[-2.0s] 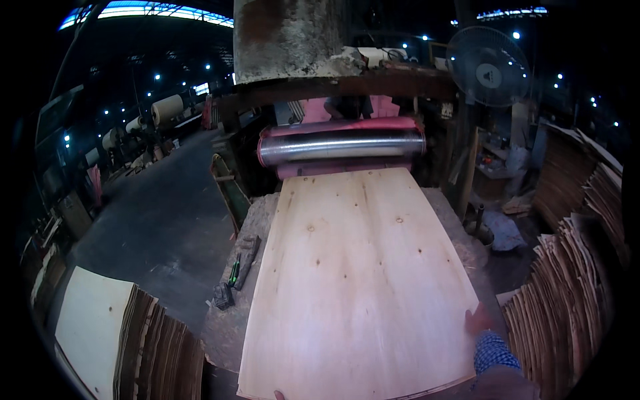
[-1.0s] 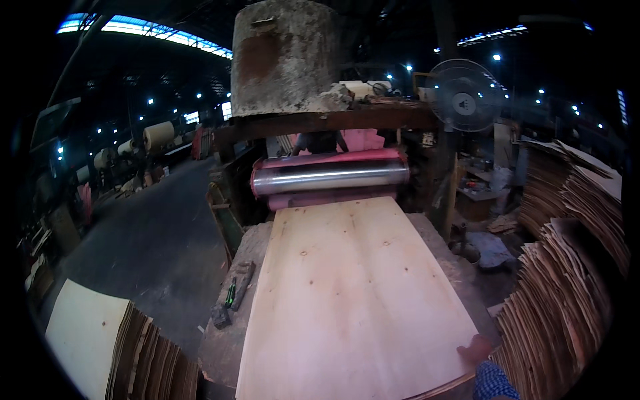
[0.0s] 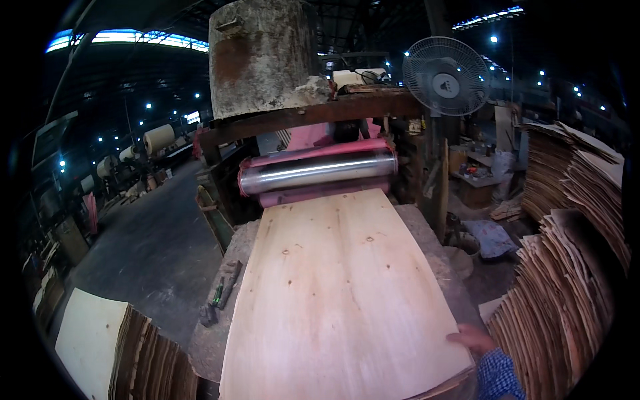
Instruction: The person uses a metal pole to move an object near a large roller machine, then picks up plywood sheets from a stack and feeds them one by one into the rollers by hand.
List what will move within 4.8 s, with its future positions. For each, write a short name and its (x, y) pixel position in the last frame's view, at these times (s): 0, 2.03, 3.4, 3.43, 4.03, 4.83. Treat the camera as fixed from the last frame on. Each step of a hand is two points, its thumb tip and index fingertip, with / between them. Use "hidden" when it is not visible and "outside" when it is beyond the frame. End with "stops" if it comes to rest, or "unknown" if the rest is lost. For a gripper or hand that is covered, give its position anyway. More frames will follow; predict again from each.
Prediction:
pale plywood sheet with small knots: (335, 280) (323, 304) (307, 269) (305, 267) (310, 237) (310, 237)
knotty plywood sheet with dark streaks: hidden hidden (315, 387) (315, 387) (310, 346) (290, 314)
left hand: outside (275, 389)/(287, 386) (252, 383)/(258, 382) (242, 382)/(248, 381) (223, 380)/(225, 381) (248, 389)/(253, 379)
right hand: (449, 336)/(446, 337) (373, 252)/(372, 255) (361, 357)/(353, 335) (359, 351)/(352, 329) (345, 308)/(348, 294) outside/(369, 379)

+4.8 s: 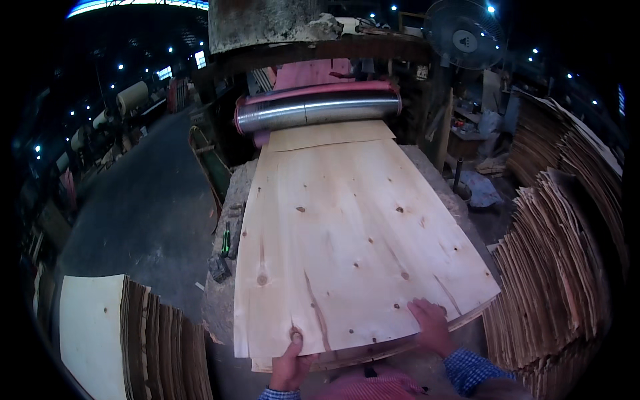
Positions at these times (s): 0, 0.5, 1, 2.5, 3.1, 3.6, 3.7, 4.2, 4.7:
knotty plywood sheet with dark streaks: (350, 235) (353, 224) (336, 188) (335, 123) hidden hidden hidden hidden hidden
knotty plywood sheet with dark marks: hidden hidden (354, 303) (355, 231) (346, 184) (333, 162) stops
pale plywood sheet with thin cracks: hidden hidden hidden hidden (364, 308) (348, 273) (348, 267) (346, 238) (353, 222)
left hand: (297, 338)/(297, 325) (287, 354)/(291, 351) (255, 351)/(253, 349) (280, 373)/(281, 364) (257, 348)/(254, 348) (251, 339)/(252, 342) (254, 338)/(255, 339) (258, 330)/(264, 321) (239, 335)/(247, 332)
right hand: (415, 331)/(413, 305) (413, 338)/(406, 314) (380, 248)/(373, 231) (415, 352)/(407, 329) (383, 253)/(374, 233) (379, 279)/(379, 265) (393, 305)/(392, 289) (415, 339)/(415, 316) (419, 341)/(410, 318)

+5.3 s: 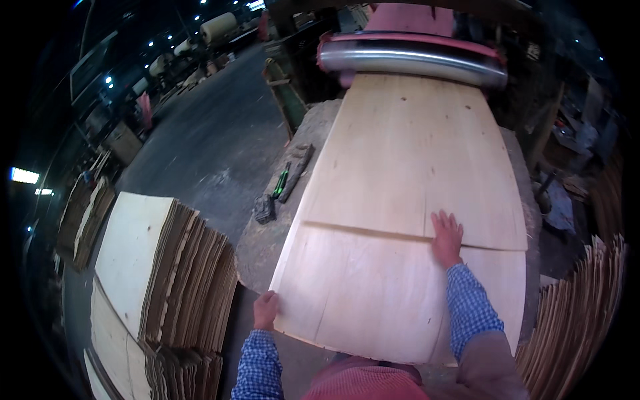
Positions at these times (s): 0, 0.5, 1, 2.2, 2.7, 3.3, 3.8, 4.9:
pale plywood sheet with thin cracks: (415, 155) (421, 122) (421, 122) hidden hidden hidden hidden hidden
smooth pale plywood sheet: (385, 295) (400, 252) (391, 236) (417, 153) (419, 121) (419, 121) hidden hidden
plywood sheet with round knots: hidden hidden (325, 348) (388, 289) (397, 253) (397, 236) (412, 202) (414, 115)
plywood sheet with round knots: hidden hidden hidden hidden hidden hidden (353, 335) (388, 249)
left hand: (277, 297)/(276, 294) (275, 292)/(279, 289) (266, 307)/(277, 291) (276, 298)/(270, 293) (275, 292)/(277, 290) (273, 302)/(281, 293) (247, 283)/(254, 278) (288, 296)/(288, 289)
right hand: (438, 237)/(437, 215) (428, 292)/(435, 276) (412, 352)/(425, 327) (438, 230)/(437, 211) (423, 318)/(431, 301) (417, 352)/(426, 330) (418, 324)/(418, 296) (408, 336)/(420, 319)

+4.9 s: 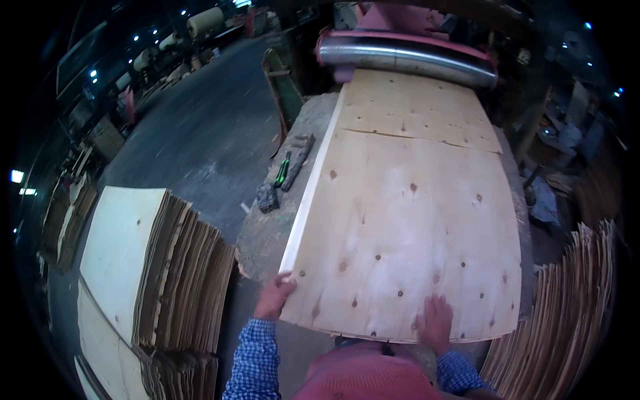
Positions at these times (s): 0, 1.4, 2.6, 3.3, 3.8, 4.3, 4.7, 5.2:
plywood sheet with round knots: (405, 228) (417, 149) (415, 91) hidden hidden hidden hidden hidden
plywood sheet with many small knots: hidden (398, 277) (412, 268) (527, 169) (442, 137) (451, 99) stops
plywood sheet with brown streaks: hidden hidden hidden (358, 328) (396, 276) (413, 228) (430, 215) (430, 201)
left hand: (297, 286)/(294, 280) (279, 290)/(280, 290) (299, 277)/(301, 277) (281, 256)/(287, 254) (286, 286)/(285, 283) (295, 298)/(295, 296) (291, 286)/(303, 271) (274, 293)/(276, 287)
right hand: (419, 318)/(429, 301) (437, 231)/(435, 207) (409, 322)/(423, 302) (430, 319)/(433, 291) (431, 219)/(435, 199) (416, 310)/(425, 290) (434, 331)/(449, 305) (429, 341)/(434, 313)

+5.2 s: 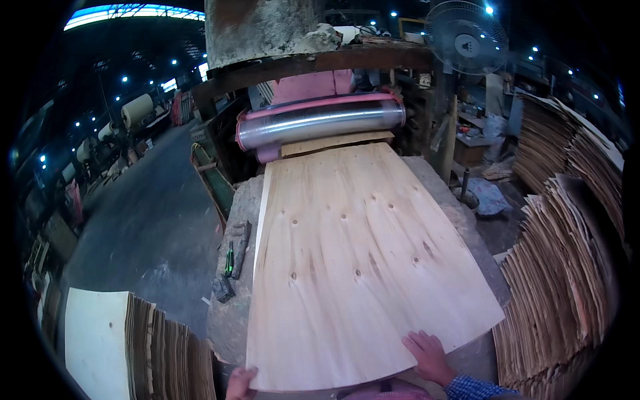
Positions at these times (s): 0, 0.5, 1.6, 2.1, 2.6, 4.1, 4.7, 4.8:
plywood sheet with brown streaks: (352, 255) (353, 211) (338, 156) (338, 156) hidden hidden hidden hidden
plywood sheet with rows of knots: hidden (374, 331) (363, 279) (363, 261) (351, 211) (337, 144) hidden hidden
plain whitish plywood sheet: hidden hidden hidden hidden (356, 344) (357, 264) (351, 258) (353, 258)
left hand: (255, 371)/(256, 366) (262, 362)/(265, 362) (276, 352)/(280, 342) (255, 369)/(259, 366) (252, 367)/(255, 366) (257, 378)/(256, 373) (259, 380)/(260, 381) (260, 380)/(261, 380)
right hand: (417, 364)/(409, 341) (397, 287)/(385, 267) (406, 371)/(407, 344) (414, 371)/(405, 349) (381, 291)/(371, 274) (407, 375)/(410, 353) (420, 337)/(422, 324) (446, 309)/(452, 296)

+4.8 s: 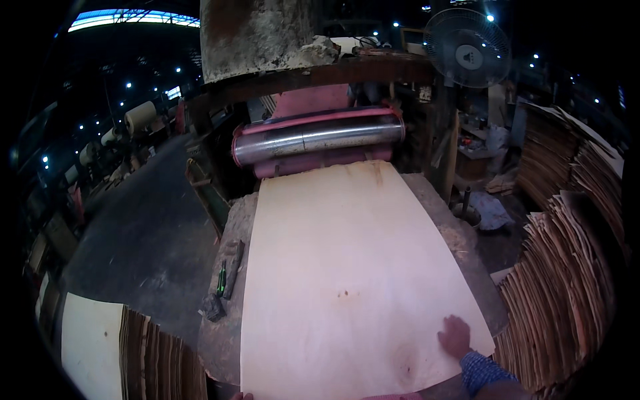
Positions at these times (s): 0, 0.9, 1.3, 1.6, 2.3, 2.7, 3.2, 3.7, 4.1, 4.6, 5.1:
left hand: (249, 396)/(251, 396) (254, 398)/(250, 398) (263, 396)/(255, 395) stops
right hand: (440, 335)/(447, 321) (460, 311)/(472, 303) (464, 309)/(476, 302) (465, 309)/(477, 300) (465, 309)/(476, 301) (465, 309)/(476, 301) (465, 309)/(476, 301) (464, 310)/(475, 302) stops

